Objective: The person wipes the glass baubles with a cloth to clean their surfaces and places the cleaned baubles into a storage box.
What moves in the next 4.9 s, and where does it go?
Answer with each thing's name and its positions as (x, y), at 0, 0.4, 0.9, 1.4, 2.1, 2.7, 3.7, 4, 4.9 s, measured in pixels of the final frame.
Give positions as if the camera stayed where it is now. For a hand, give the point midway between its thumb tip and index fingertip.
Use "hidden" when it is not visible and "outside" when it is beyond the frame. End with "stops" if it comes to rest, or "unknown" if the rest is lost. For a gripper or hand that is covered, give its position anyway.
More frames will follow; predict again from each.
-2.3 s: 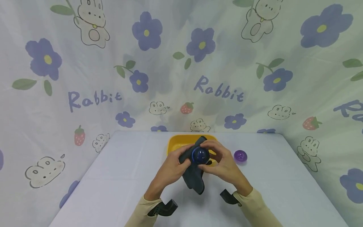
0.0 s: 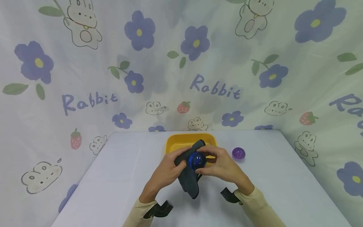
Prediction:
dark gray cloth: (188, 170) (187, 178) (184, 175) (173, 186) (168, 192) stops
blue glass bauble: (197, 161) (199, 159) (202, 155) (206, 147) (198, 138) (191, 137) (185, 143) (184, 146) (182, 148)
left hand: (183, 156) (180, 160) (171, 157) (159, 170) (149, 180) stops
right hand: (190, 163) (193, 162) (197, 157) (201, 148) (194, 139) (186, 138) (178, 145) (178, 148) (180, 144)

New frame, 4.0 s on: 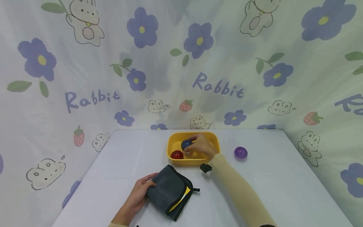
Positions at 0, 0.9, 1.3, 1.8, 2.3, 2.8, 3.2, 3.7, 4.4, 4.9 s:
dark gray cloth: (170, 192) (170, 192) (170, 192) (170, 192) (170, 192) (170, 192) (170, 192) (170, 192) (171, 190) (173, 182)
blue glass bauble: (187, 146) (184, 148) (178, 142) stops
purple glass bauble: (240, 153) (240, 153) (240, 153) (240, 153) (240, 153) (240, 153) (240, 152) (239, 152) (235, 152) (227, 146)
left hand: (150, 180) (150, 180) (150, 180) (151, 180) (151, 180) (151, 180) (151, 180) (151, 180) (153, 177) (158, 168)
right hand: (180, 146) (182, 143) (194, 135) (221, 133) (237, 140) (239, 152) (237, 154) (236, 154) (230, 152) (222, 146)

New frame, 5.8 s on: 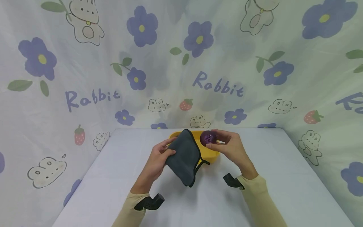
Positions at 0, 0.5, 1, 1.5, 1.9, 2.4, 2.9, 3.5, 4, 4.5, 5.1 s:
dark gray cloth: (184, 157) (187, 153) (188, 153) (188, 153) (188, 157) (191, 159) (192, 159) (191, 157) (190, 154) stops
purple glass bauble: (208, 139) (202, 143) (200, 145) (197, 150) (195, 152) (196, 150) (199, 145) (201, 144) (200, 147) (198, 151) (196, 152)
left hand: (170, 145) (177, 141) (182, 145) stops
right hand: (202, 140) (195, 144) (193, 147) (189, 152) (190, 152) (190, 150) (193, 145) (194, 144) (192, 149) (190, 153) (190, 153)

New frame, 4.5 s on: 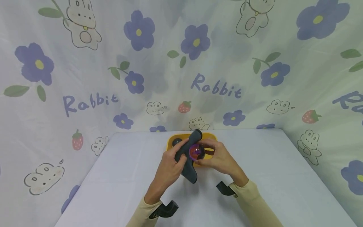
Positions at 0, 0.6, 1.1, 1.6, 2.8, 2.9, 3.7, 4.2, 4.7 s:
purple glass bauble: (197, 153) (195, 154) (195, 150) (197, 145) (198, 148) (198, 148) (196, 152) stops
right hand: (189, 155) (189, 155) (189, 150) (192, 145) (191, 149) (191, 149) (189, 154) stops

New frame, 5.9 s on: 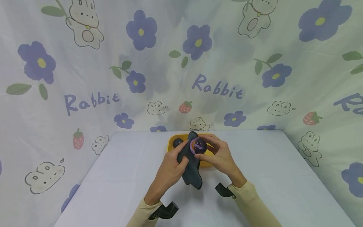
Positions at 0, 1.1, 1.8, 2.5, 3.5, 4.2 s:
purple glass bauble: (199, 146) (199, 150) (196, 155) (197, 150) (199, 147) (198, 152)
right hand: (191, 147) (192, 152) (188, 157) (191, 152) (192, 147) (191, 155)

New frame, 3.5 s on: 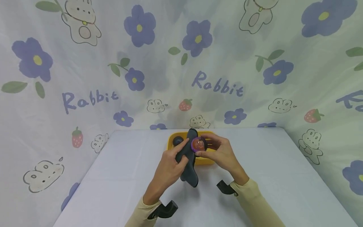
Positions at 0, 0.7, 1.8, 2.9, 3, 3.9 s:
right hand: (192, 146) (191, 154) (191, 150) (194, 145) (194, 146) (189, 153)

